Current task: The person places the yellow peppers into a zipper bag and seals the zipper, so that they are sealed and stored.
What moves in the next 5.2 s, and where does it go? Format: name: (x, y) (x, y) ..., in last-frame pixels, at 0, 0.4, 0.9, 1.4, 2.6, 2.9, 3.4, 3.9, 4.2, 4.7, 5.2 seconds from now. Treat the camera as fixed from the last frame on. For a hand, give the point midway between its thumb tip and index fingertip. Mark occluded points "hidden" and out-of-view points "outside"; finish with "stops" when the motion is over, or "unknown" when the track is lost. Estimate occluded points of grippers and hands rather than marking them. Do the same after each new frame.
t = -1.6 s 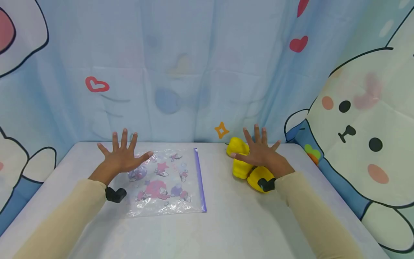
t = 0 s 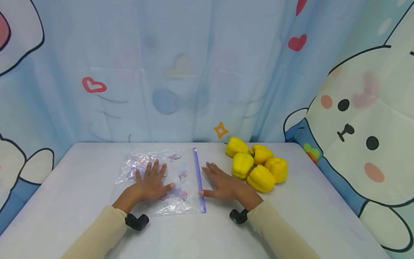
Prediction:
left hand: (182, 173) (185, 177) (186, 179) (196, 182) (194, 184) (195, 185) (192, 186) (193, 182) (188, 176) (187, 174) (185, 172)
right hand: (213, 178) (212, 182) (212, 183) (211, 187) unknown

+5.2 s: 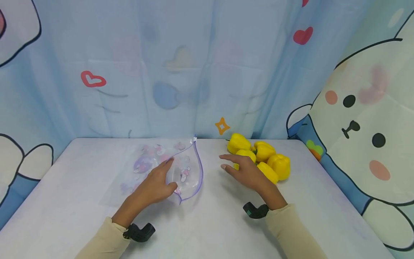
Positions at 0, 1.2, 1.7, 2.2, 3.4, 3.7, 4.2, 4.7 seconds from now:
yellow bell pepper: (245, 158) (243, 162) (234, 168) (226, 170) (223, 157) (218, 158) (201, 174) (195, 181)
right hand: (232, 161) (256, 154) (246, 157) (238, 159) (237, 149) (233, 151) (216, 166) (209, 172)

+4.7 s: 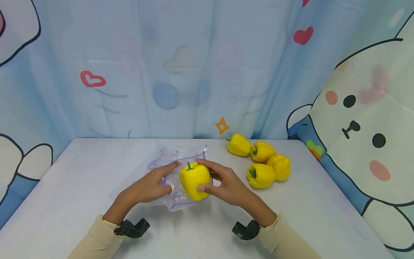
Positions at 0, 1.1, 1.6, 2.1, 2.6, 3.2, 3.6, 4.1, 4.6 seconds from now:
yellow bell pepper: (195, 181) (191, 175) (179, 176) stops
yellow bell pepper: (261, 176) (261, 176) (261, 176) (261, 176) (261, 176) (261, 176) (261, 176) (261, 176) (252, 175)
left hand: (188, 173) (186, 169) (183, 166) stops
right hand: (209, 173) (211, 169) (210, 169) (210, 171) (217, 168) (242, 167) (263, 165) (274, 166) (269, 171)

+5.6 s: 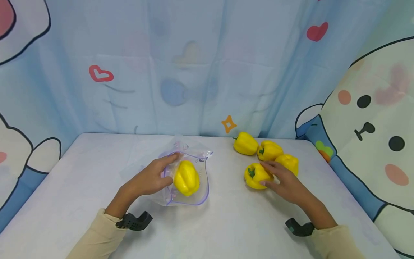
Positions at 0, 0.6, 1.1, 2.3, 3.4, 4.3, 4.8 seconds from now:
clear zipper bag with purple seal: hidden hidden (172, 171) (173, 172) (172, 167) (171, 164) (171, 162)
yellow bell pepper: (258, 176) (247, 175) (232, 178) (194, 187) (189, 186) (188, 184) (185, 183)
right hand: (270, 171) (261, 169) (250, 172) (212, 180) (206, 182) (204, 181) (200, 178)

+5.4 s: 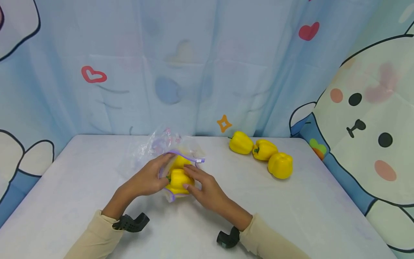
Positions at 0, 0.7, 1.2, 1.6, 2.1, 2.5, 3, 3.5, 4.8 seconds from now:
clear zipper bag with purple seal: (165, 162) (166, 166) (165, 170) stops
yellow bell pepper: (180, 181) (180, 184) (174, 191) stops
yellow bell pepper: (241, 142) (241, 142) (241, 142) (241, 142) (241, 142) (241, 142) (239, 143) (236, 145) (227, 147)
right hand: (197, 175) (202, 174) (205, 179) (223, 169) (242, 143) (248, 133) (250, 136) (248, 138) (241, 143)

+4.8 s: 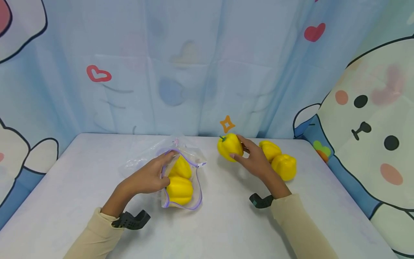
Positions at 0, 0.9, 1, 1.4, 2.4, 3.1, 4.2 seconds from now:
yellow bell pepper: (230, 147) (211, 163) (209, 165) (193, 185) (186, 184) (183, 187) (182, 180)
right hand: (245, 144) (231, 162) (230, 165) (215, 180) (207, 181) (204, 184) (200, 176)

